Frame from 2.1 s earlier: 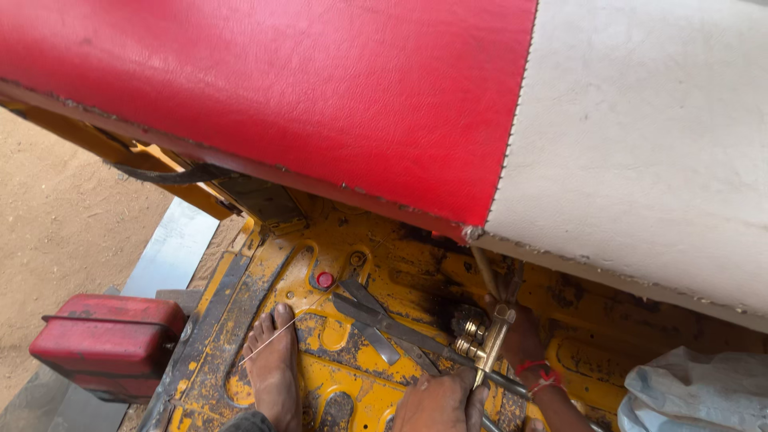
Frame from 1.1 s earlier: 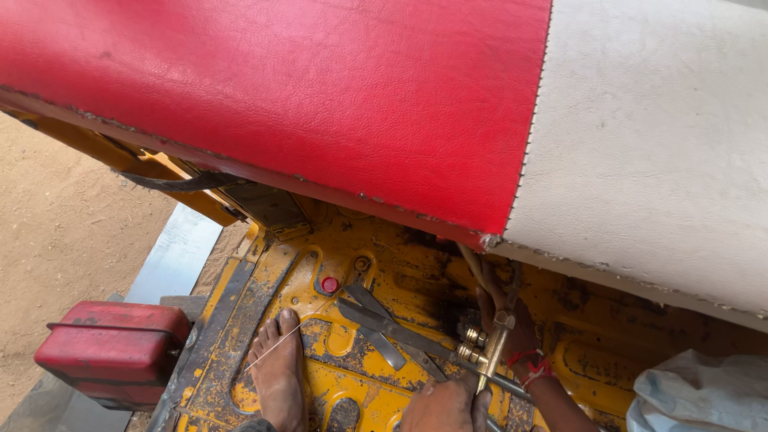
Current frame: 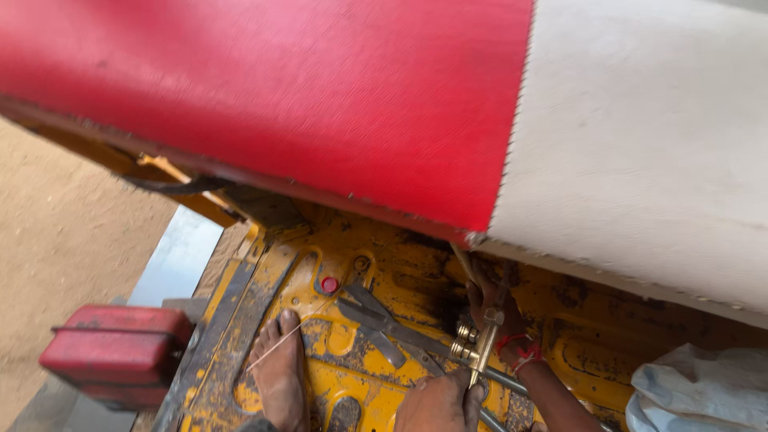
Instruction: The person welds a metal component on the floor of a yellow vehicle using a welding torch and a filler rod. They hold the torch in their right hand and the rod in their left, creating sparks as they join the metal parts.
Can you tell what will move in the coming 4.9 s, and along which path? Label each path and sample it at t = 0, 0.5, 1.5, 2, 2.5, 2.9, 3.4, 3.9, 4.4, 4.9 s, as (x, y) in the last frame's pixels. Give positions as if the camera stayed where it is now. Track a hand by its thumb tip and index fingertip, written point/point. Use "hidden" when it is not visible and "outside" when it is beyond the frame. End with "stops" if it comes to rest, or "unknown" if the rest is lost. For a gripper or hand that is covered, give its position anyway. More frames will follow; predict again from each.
brass gas welding torch with hoses: (485, 343) (483, 342) (488, 339) (485, 339) (487, 336) (503, 341) (522, 336) (495, 307) (479, 315) (488, 324)
thin filler rod: (295, 330) (295, 330) (295, 330) (295, 330) (295, 330) (295, 330) (295, 330) (312, 318) (421, 337) (370, 287)
wooden-handled hammer: (467, 265) (475, 268) (465, 263) (467, 265) (478, 266) (543, 331) stops
left hand: (478, 391)/(471, 389) (476, 391)/(472, 382) (479, 389)/(473, 384) (480, 389)/(471, 382) (480, 387)/(471, 384) (497, 393)/(489, 396) (465, 342)/(460, 333) (332, 300)/(321, 294) (415, 299)/(422, 291) (383, 268)/(386, 264)
right hand: (469, 283)/(472, 256) (473, 288)/(478, 261) (472, 294)/(475, 265) (472, 296)/(476, 271) (479, 296)/(487, 282) (517, 355)/(529, 343) (514, 378)/(495, 374) (489, 330)/(478, 339) (474, 331)/(466, 344) (483, 329)/(473, 345)

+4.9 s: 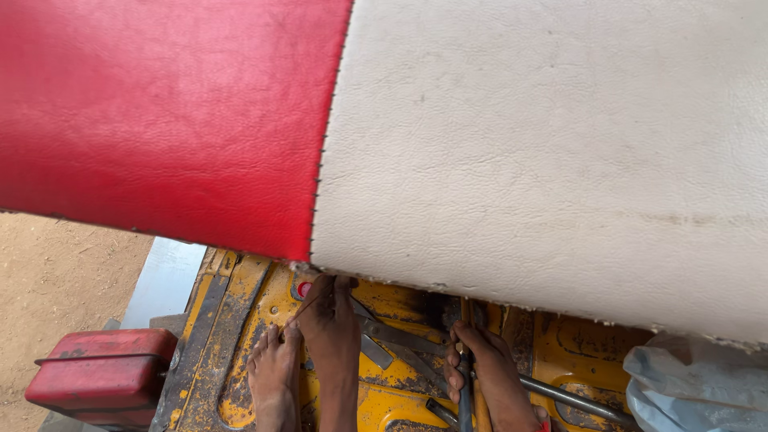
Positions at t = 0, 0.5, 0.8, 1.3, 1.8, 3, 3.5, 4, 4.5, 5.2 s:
brass gas welding torch with hoses: (464, 317) (470, 353) (476, 375) (440, 392) (407, 402) (402, 403) (400, 403) (398, 404) (399, 403) (388, 396)
thin filler rod: (310, 302) (318, 313) (324, 337) (316, 350) (300, 363) (294, 361) stops
left hand: (345, 275)/(349, 270) (372, 284)/(367, 278) (377, 301)/(378, 295) (378, 305)/(376, 300) (384, 306)/(383, 300) (384, 307)/(382, 302) (382, 306)/(381, 302) (383, 306)/(382, 302) (381, 306)/(381, 302) (386, 300)/(386, 296)
right hand: (459, 323)/(452, 341) (464, 320)/(458, 336) (467, 323)/(460, 337) (486, 352)/(482, 362) (503, 399)/(510, 403) (512, 405)/(520, 402) (514, 406)/(521, 401) (513, 408)/(520, 400) (513, 408)/(520, 398) (514, 419)/(522, 403)

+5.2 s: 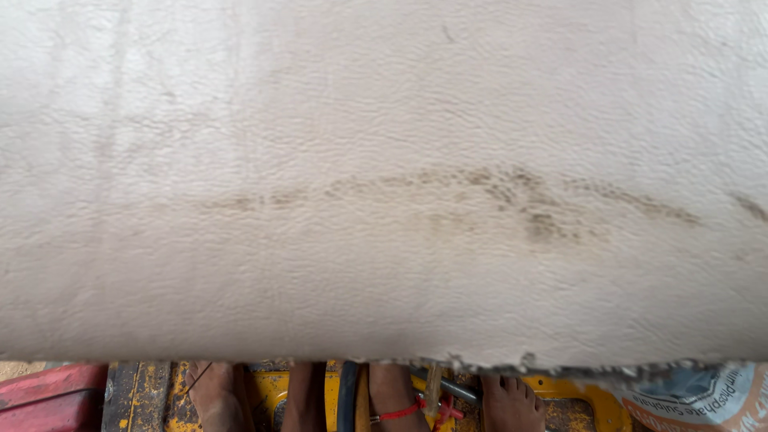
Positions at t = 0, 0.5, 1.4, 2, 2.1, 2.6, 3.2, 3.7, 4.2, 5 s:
brass gas welding torch with hoses: (352, 386) (361, 365) (377, 286) (354, 283) (355, 292) (354, 285) (346, 294) stops
thin filler rod: (202, 374) (225, 352) (284, 317) (259, 313) (246, 331) (233, 318) (232, 320) (236, 330) stops
left hand: (322, 292)/(321, 288) (324, 287)/(323, 284) (321, 275)/(322, 271) (290, 285)/(286, 282) (287, 285)/(285, 281) (269, 288)/(269, 286) (270, 286)/(269, 286) (279, 285)/(278, 288) stops
right hand: (482, 387)/(489, 370) (401, 307)/(396, 313) (368, 301)/(361, 319) (347, 296)/(340, 314) (345, 295)/(338, 313) (345, 295)/(337, 314) (337, 305)/(327, 326) stops

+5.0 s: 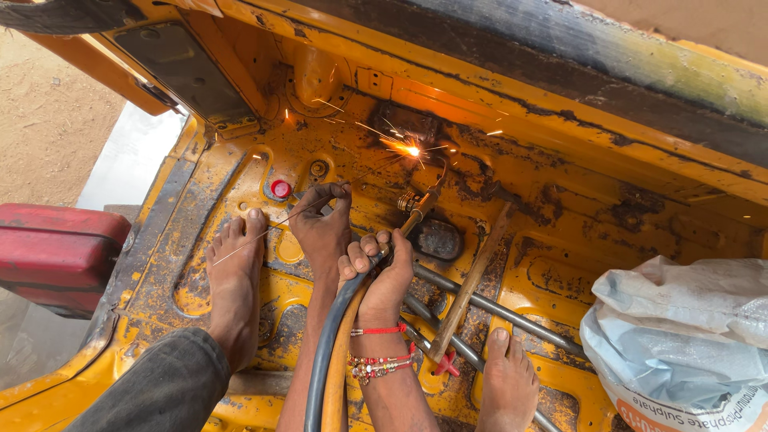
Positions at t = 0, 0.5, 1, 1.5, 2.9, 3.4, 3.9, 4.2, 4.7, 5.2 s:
thin filler rod: (293, 215) (299, 211) (300, 210) (299, 208) (300, 206) stops

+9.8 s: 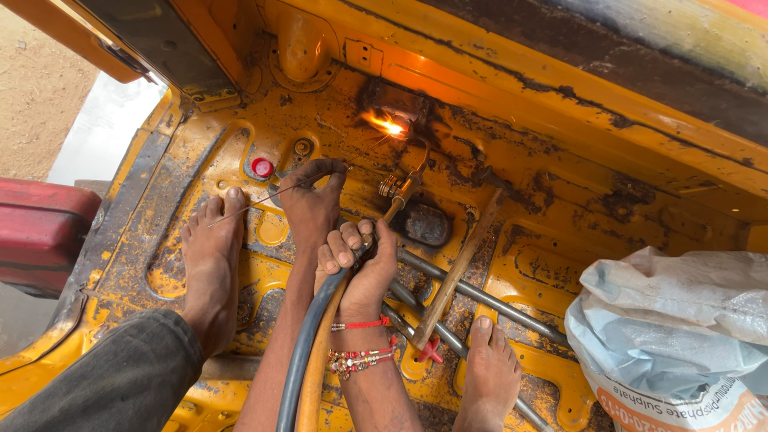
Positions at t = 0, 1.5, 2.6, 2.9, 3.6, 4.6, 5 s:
brass gas welding torch with hoses: (397, 203) (398, 203) (395, 200) (395, 200) (396, 198) (419, 193) (409, 189)
thin filler rod: (292, 187) (294, 189) (294, 185) (294, 186) (297, 186) (301, 161) (298, 158)
left hand: (340, 172)/(342, 165) (340, 171)/(343, 166) (338, 169)/(341, 162) (339, 170)/(343, 162) (334, 167)/(335, 163) (331, 149)/(319, 151) (332, 152)/(322, 152)
right hand: (382, 218)/(368, 234) (384, 219)/(369, 235) (379, 217)/(364, 232) (378, 217)/(363, 233) (380, 216)/(364, 233) (400, 208)/(384, 227) (388, 205)/(379, 225)

